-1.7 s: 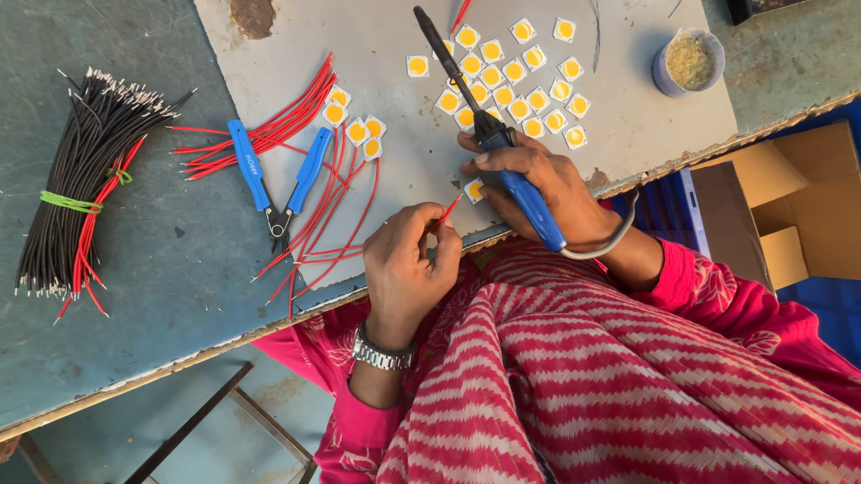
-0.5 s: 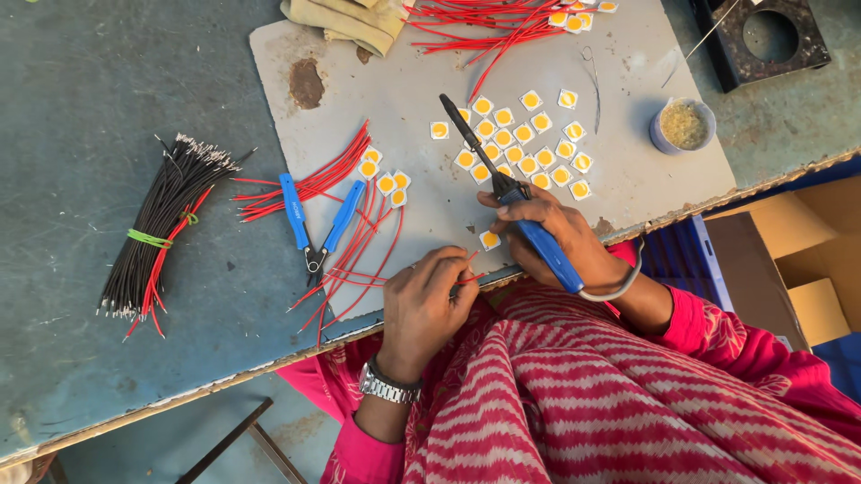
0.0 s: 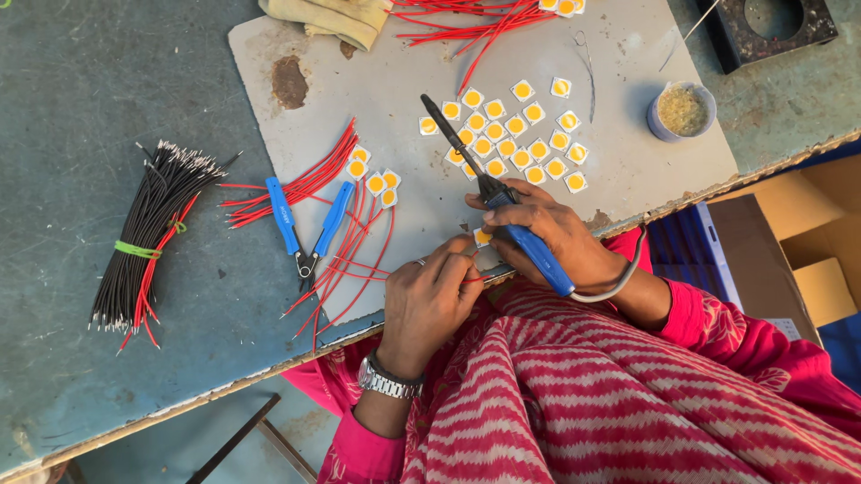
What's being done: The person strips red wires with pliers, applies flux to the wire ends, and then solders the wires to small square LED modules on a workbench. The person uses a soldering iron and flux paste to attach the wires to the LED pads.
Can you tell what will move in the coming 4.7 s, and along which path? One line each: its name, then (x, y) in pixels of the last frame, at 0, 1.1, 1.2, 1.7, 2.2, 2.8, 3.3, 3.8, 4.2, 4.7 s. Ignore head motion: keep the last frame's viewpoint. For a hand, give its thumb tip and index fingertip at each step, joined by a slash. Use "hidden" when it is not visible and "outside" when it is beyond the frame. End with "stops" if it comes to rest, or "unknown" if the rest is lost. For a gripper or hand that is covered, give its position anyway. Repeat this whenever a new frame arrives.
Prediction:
blue soldering iron: (504, 210) (649, 201) (670, 209) (642, 220) (644, 224) (650, 238) (640, 242) (655, 239) (644, 238) (674, 219)
short red wire: (381, 273) (387, 269) (387, 268) (395, 264) (400, 264) stops
short red wire: (471, 281) (479, 277) (479, 276) (490, 271) (495, 270) (497, 272) (498, 274) stops
left hand: (473, 270)/(462, 270) (481, 270)/(466, 263) (483, 271)/(468, 265) (491, 267)/(478, 252) (499, 269)/(483, 250) (502, 262)/(485, 247) (491, 254)/(483, 244) (499, 259)/(485, 243) (501, 258)/(488, 233) (500, 258)/(489, 236)
right hand: (492, 246)/(493, 219) (648, 212)/(633, 184) (662, 208)/(648, 201) (611, 220)/(608, 214) (607, 222)/(606, 220) (608, 231)/(614, 228) (599, 237)/(603, 234) (611, 235)/(615, 233) (605, 233)/(607, 232) (638, 215)/(633, 208)

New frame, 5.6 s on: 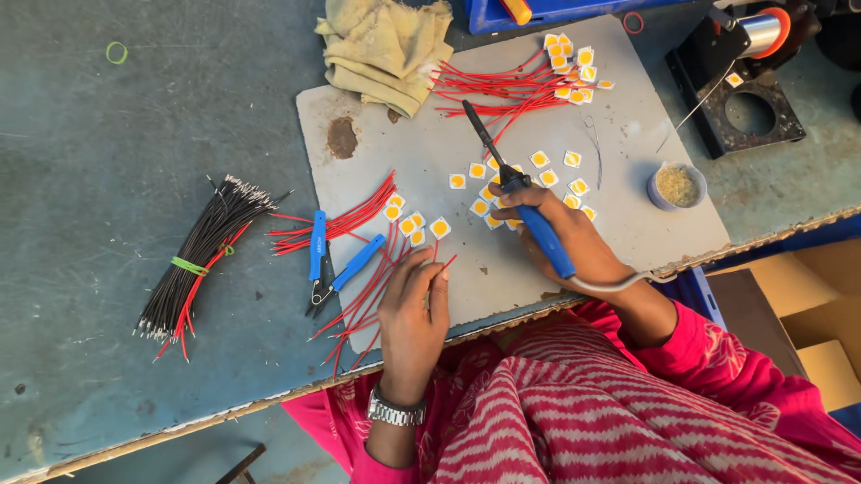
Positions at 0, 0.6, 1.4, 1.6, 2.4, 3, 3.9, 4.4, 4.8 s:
blue soldering iron: (522, 199) (531, 224) (527, 232) (528, 229) (527, 250) (543, 243) (616, 222) (635, 230) (638, 229)
square yellow LED module: hidden (514, 260) (515, 259) (516, 258) (505, 276) (504, 274) (497, 269) stops
short red wire: (430, 276) (401, 311) stops
short red wire: (443, 269) (456, 267) (473, 283) (479, 281) (409, 301) (409, 297) (399, 291) stops
left hand: (441, 273)/(435, 265) (455, 274)/(455, 259) (482, 284)/(475, 283) (485, 282)/(476, 282) (494, 304)/(485, 298) (493, 299)/(486, 289) (488, 290)/(484, 275) (485, 291)/(482, 275) (481, 291)/(478, 276)
right hand: (529, 235)/(515, 203) (512, 271)/(522, 232) (512, 276)/(518, 243) (514, 271)/(519, 240) (515, 287)/(519, 259) (533, 263)/(528, 234) (604, 242)/(617, 198) (647, 255)/(633, 205) (642, 256)/(637, 207)

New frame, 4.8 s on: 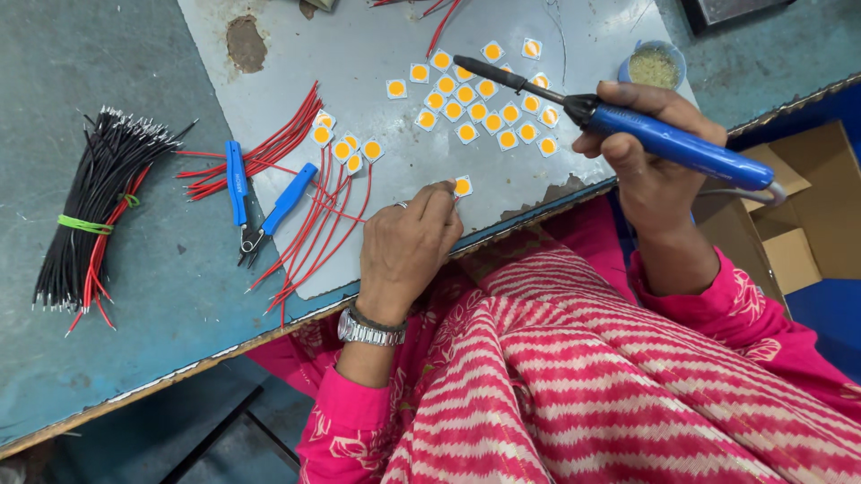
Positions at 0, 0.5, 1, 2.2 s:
blue soldering iron: (612, 120) (647, 129) (638, 171) (624, 190)
left hand: (452, 208)/(447, 192) (453, 213)/(449, 198) (455, 221)/(449, 212) (463, 226)/(456, 216)
right hand: (616, 148)/(611, 96) (668, 133)/(639, 107) (617, 171)/(609, 166) (588, 191)/(582, 182)

